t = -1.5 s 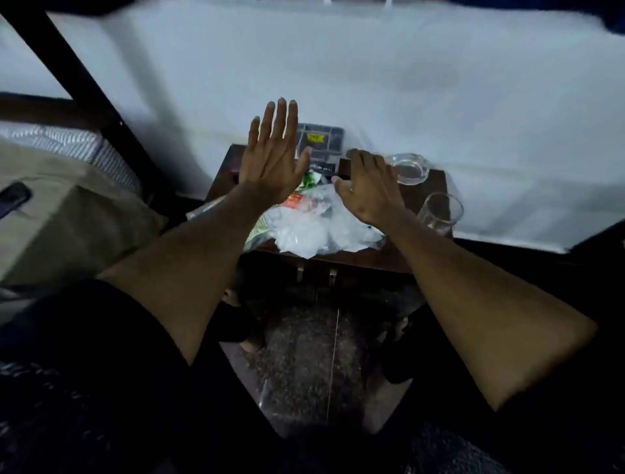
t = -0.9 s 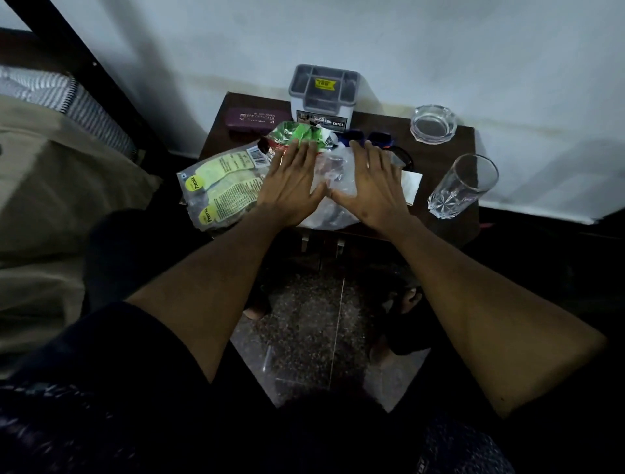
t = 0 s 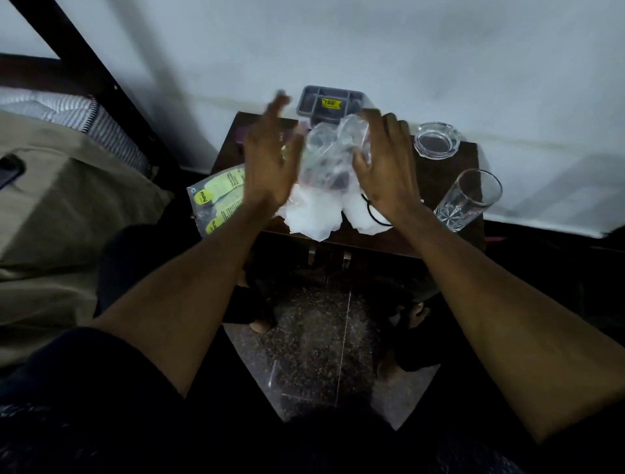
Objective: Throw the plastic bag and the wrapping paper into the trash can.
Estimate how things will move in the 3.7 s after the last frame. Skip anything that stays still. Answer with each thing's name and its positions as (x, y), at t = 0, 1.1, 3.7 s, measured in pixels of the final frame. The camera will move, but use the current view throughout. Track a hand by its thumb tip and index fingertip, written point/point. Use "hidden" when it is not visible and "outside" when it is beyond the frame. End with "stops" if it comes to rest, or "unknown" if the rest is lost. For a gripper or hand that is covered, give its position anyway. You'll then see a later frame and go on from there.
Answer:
clear plastic bag: (332, 156) (289, 204) outside
plastic packet with yellow labels: (221, 197) (206, 162) outside
green and red foil wrapper: (306, 154) (306, 154) (593, 254)
left hand: (299, 125)/(284, 101) (176, 152)/(171, 160) (316, 203)/(323, 179)
right hand: (359, 151)/(365, 115) (313, 195)/(316, 169) outside

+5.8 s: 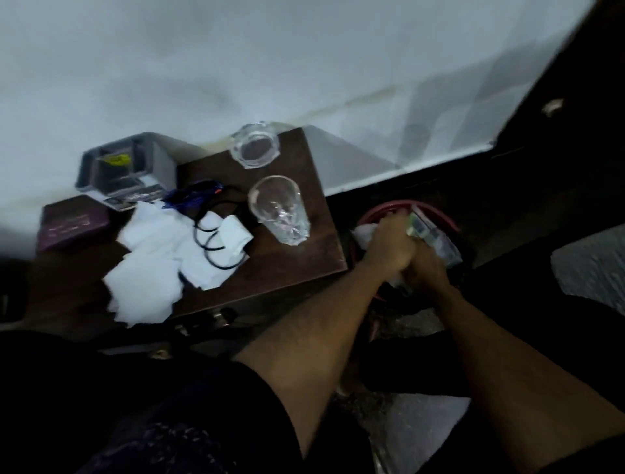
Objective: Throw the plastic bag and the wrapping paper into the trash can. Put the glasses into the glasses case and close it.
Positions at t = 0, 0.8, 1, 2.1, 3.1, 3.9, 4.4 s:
clear plastic bag: (430, 249) (267, 272) stops
plastic packet with yellow labels: (437, 239) (394, 252) (394, 252) (394, 252) (394, 252) (394, 252) hidden
small white square wrapper: (233, 234) (233, 234) (233, 234) (233, 234) (298, 267) (373, 313) hidden
stack of white paper napkins: (145, 286) (145, 286) (145, 286) (77, 309) (33, 330) stops
left hand: (401, 237)/(397, 218) (91, 283)/(89, 277) (78, 294)/(59, 287) (72, 315)/(64, 300) (255, 272)/(249, 253) (185, 280)/(177, 278) (58, 316)/(47, 315)

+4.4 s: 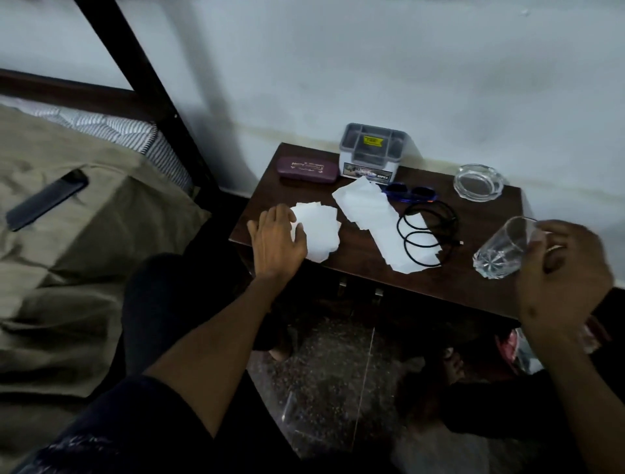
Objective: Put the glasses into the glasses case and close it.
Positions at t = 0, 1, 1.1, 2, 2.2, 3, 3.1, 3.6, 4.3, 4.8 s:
purple glasses case: (308, 169) (316, 174) (336, 196) (357, 217) (357, 217) (344, 215) (340, 209) (337, 196) (346, 197) (353, 185)
blue-framed glasses: (409, 193) (409, 193) (409, 193) (409, 193) (409, 193) (404, 193) (404, 194) (404, 198) (429, 168) (352, 204)
left hand: (298, 228)/(292, 223) (310, 188)/(305, 170) (332, 207)/(328, 192) (360, 223)/(354, 216) (362, 224)/(362, 216) (322, 202)/(329, 205) (315, 193)/(323, 197) (302, 188)/(318, 185) (313, 190)/(328, 185) (316, 180)/(333, 175)
right hand: (545, 236)/(536, 234) (368, 226)/(368, 218) (363, 219)/(366, 200) (370, 223)/(365, 216) (380, 232)/(373, 218) (420, 195)/(416, 191) (421, 191)/(417, 185) (415, 206)/(410, 195) (429, 182)/(432, 164) (364, 214)/(358, 193)

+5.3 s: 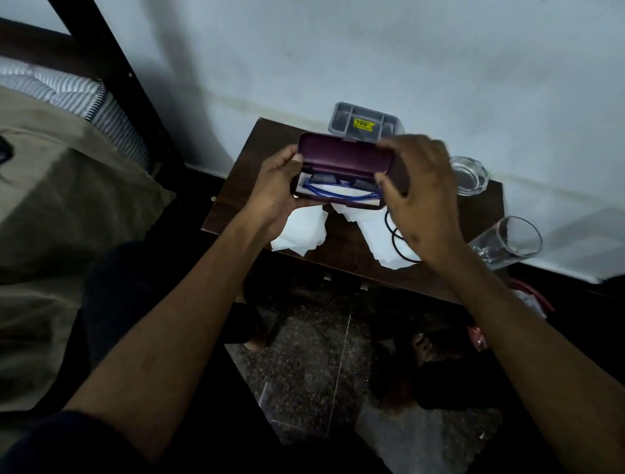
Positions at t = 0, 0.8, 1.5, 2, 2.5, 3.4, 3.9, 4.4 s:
purple glasses case: (343, 171) (347, 172) (344, 173) (341, 165) (360, 156) (348, 164) (351, 153) (352, 147)
blue-framed glasses: (341, 188) hidden hidden hidden (356, 173) (341, 169) (348, 165) (356, 163)
left hand: (298, 161)/(316, 157) (308, 162)/(325, 159) (331, 189)/(327, 160) (323, 190)/(322, 142) (333, 202)/(336, 135) (330, 200)/(330, 130) stops
right hand: (379, 176)/(383, 143) (366, 195)/(371, 161) (352, 189)/(354, 156) (367, 162)/(360, 148) (397, 129)/(396, 127) (356, 164)/(361, 141) (381, 169)/(374, 159) (373, 171)/(370, 160)

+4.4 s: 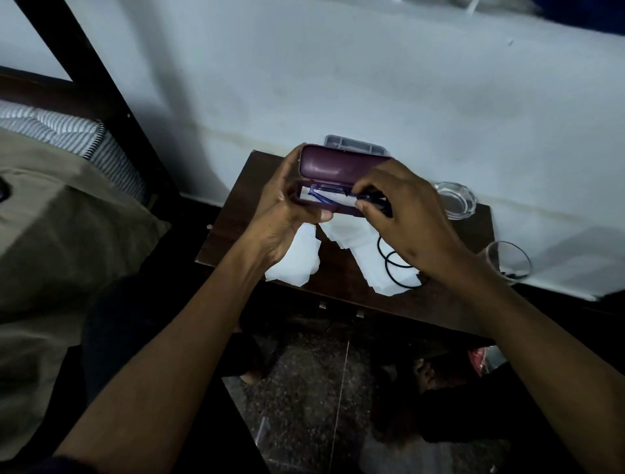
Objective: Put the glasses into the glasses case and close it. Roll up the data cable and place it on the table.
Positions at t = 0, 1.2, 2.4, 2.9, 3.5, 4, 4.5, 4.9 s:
purple glasses case: (340, 180) (340, 177) (344, 183) (339, 176) (321, 179) (274, 165) (284, 155) (294, 161)
blue-framed glasses: (344, 195) (336, 192) (327, 183) hidden hidden hidden hidden hidden
left hand: (323, 227)/(320, 160) (323, 224)/(316, 155) (320, 214)/(317, 164) (322, 194)/(312, 167) (315, 195)/(313, 169) (259, 178)/(262, 162) (259, 172)/(260, 162) (261, 174)/(267, 149)
right hand: (361, 203)/(358, 192) (366, 196)/(343, 174) (365, 183)/(363, 164) (354, 196)/(351, 161) (336, 195)/(333, 165) (303, 196)/(293, 171) (298, 200)/(291, 165) (358, 248)/(350, 223)

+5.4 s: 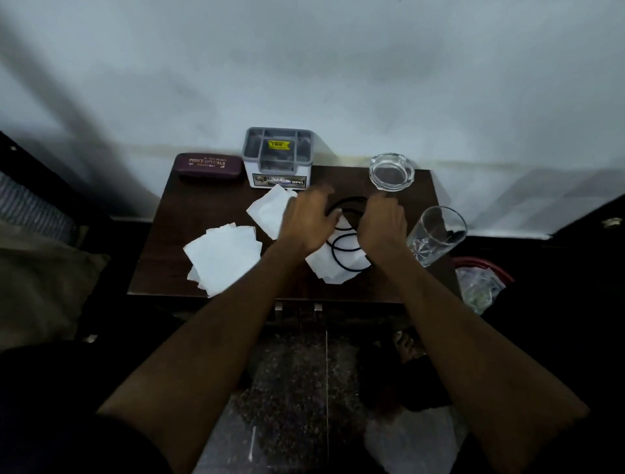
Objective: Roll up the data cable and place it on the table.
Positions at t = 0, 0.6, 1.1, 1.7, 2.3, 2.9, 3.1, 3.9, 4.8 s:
black data cable: (352, 233) (342, 227) outside outside (284, 28) outside outside outside outside
left hand: (338, 210)/(332, 198) (327, 198)/(327, 193) outside unknown
right hand: (371, 222)/(381, 202) (373, 194)/(375, 199) (396, 89)/(384, 104) outside outside/(249, 6) outside outside outside outside

